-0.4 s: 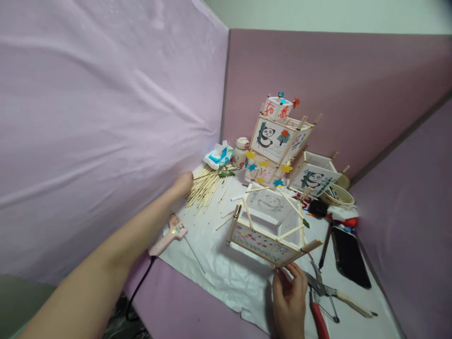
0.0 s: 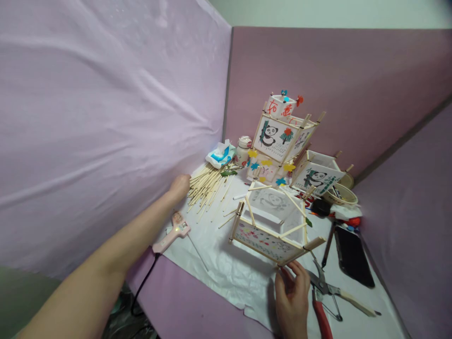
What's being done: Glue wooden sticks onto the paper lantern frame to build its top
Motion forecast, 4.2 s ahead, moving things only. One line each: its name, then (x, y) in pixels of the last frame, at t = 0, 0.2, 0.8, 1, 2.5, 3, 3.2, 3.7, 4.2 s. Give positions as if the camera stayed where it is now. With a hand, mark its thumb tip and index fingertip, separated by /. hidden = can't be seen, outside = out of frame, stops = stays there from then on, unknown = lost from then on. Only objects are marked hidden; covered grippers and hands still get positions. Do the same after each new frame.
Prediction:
paper lantern frame with colorful dotted panel: (272, 227) (272, 227) (272, 227) (272, 227) (272, 227) (272, 227) (272, 227) (272, 227) (264, 222)
left hand: (189, 183)/(193, 182) (207, 180)/(206, 177) (207, 180)/(209, 177) (207, 178)/(211, 176) (210, 180)/(212, 181) (216, 182)/(213, 182) (219, 186)/(214, 181) (213, 178)/(214, 180) (257, 192)/(258, 194)

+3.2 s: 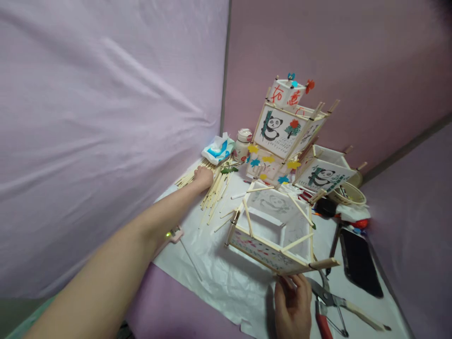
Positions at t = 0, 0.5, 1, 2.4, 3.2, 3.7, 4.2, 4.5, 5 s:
flat wooden stick: hidden hidden (282, 210) (274, 206) (271, 213) (273, 218) stops
paper lantern frame with colorful dotted panel: (272, 231) (272, 231) (264, 228) (265, 229) (266, 239) (270, 244) stops
left hand: (216, 184)/(210, 179) (207, 178)/(209, 179) (256, 196)/(258, 198) (247, 186)/(241, 189) (248, 200)/(233, 204) (247, 208)/(230, 211) (247, 207)/(229, 210) (246, 208)/(232, 212) (244, 208)/(233, 212)
right hand: (279, 284)/(284, 274) (278, 284)/(283, 271) (281, 284)/(282, 269) (281, 284)/(284, 269) (286, 287)/(286, 274) (348, 296)/(342, 276) (328, 251)/(314, 234) (325, 251)/(311, 232) (321, 255)/(314, 233)

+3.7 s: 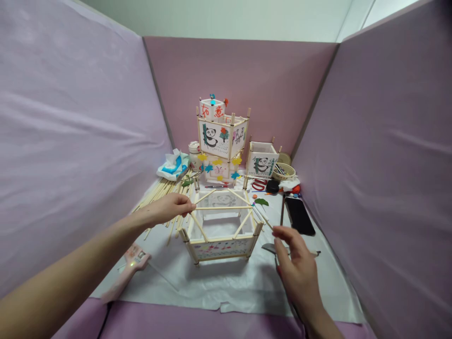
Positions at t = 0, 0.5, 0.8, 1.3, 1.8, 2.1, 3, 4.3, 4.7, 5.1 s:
flat wooden stick: (222, 208) (221, 209) (221, 209) (220, 208) (221, 208) (222, 209) (222, 209) (214, 204) (71, 199) (173, 258)
red-handled cutting shears: (272, 250) (272, 250) (272, 250) (272, 250) (272, 250) (272, 250) (272, 250) (272, 250) (280, 259) (308, 254)
left hand: (197, 208)/(185, 217) (197, 207)/(186, 216) (196, 208)/(187, 216) (194, 209)/(188, 216) (194, 209)/(189, 216) (193, 209)/(190, 216) (194, 208)/(191, 214) (180, 210)/(183, 211) (112, 246)/(121, 244) (170, 317)/(179, 309)
right hand: (275, 241)/(272, 230) (259, 217)/(251, 209) (257, 217)/(249, 208) (256, 221)/(250, 208) (256, 221)/(249, 209) (256, 221)/(250, 210) (256, 221)/(250, 210) (273, 223)/(268, 213) (287, 295)/(292, 296) (327, 299)/(330, 306)

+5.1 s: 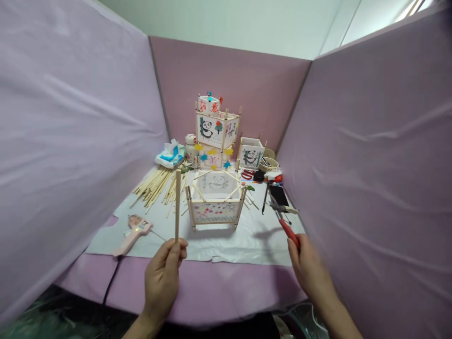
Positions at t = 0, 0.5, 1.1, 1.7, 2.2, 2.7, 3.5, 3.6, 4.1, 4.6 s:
flat wooden stick: (178, 209) (185, 230) (191, 248) (193, 237) (218, 245) (228, 256) (234, 255) (239, 250) (262, 261) (259, 261)
red-handled cutting shears: (280, 217) outside outside outside (228, 319) (222, 326) (225, 323) (229, 315) (258, 298) (259, 299)
left hand: (177, 242)/(182, 243) (189, 281)/(193, 276) (195, 302)/(198, 298) (197, 281)/(199, 280) (198, 295)/(203, 299) (199, 301)/(202, 316) (204, 296)/(205, 308) (211, 288)/(212, 299) (241, 253)/(242, 262) (236, 261)/(238, 259)
right hand: (288, 241)/(290, 247) outside outside/(198, 309) outside/(207, 289) outside/(235, 290) outside/(235, 296) outside/(238, 308) outside/(241, 312) (265, 336)/(258, 314) (266, 338)/(261, 314)

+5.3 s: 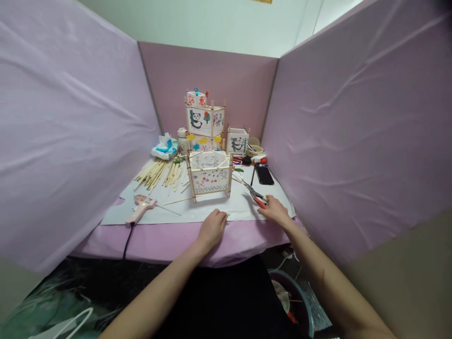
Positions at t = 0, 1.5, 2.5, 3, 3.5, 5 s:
flat wooden stick: hidden (180, 200) (167, 188) (212, 211) (217, 209) (220, 213)
pink hot glue gun: (144, 204) (144, 204) (144, 204) (138, 206) (145, 207) (187, 204)
left hand: (227, 217)/(228, 221) (167, 200)/(167, 199) (171, 194)/(172, 197) (154, 214)/(147, 207) (151, 209)/(152, 212) (185, 206)/(194, 214)

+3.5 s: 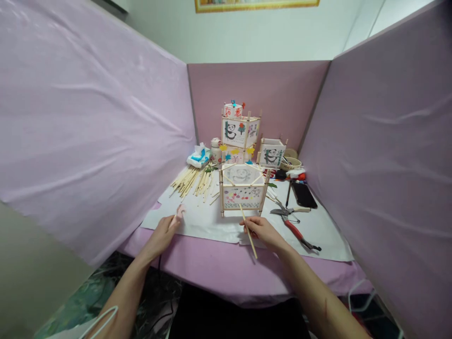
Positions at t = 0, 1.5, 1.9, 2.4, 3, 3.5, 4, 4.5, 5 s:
pink hot glue gun: (178, 216) (219, 221) (219, 221) (219, 222) (227, 230) (248, 249) stops
left hand: (183, 219)/(183, 221) (216, 223)/(223, 232) (216, 223)/(223, 232) (217, 225)/(223, 234) (222, 234)/(228, 246) (241, 251)/(243, 267) (245, 250)/(244, 270) stops
right hand: (242, 220)/(240, 226) (245, 228)/(243, 234) (245, 229)/(242, 234) (245, 229)/(242, 234) (247, 225)/(244, 230) stops

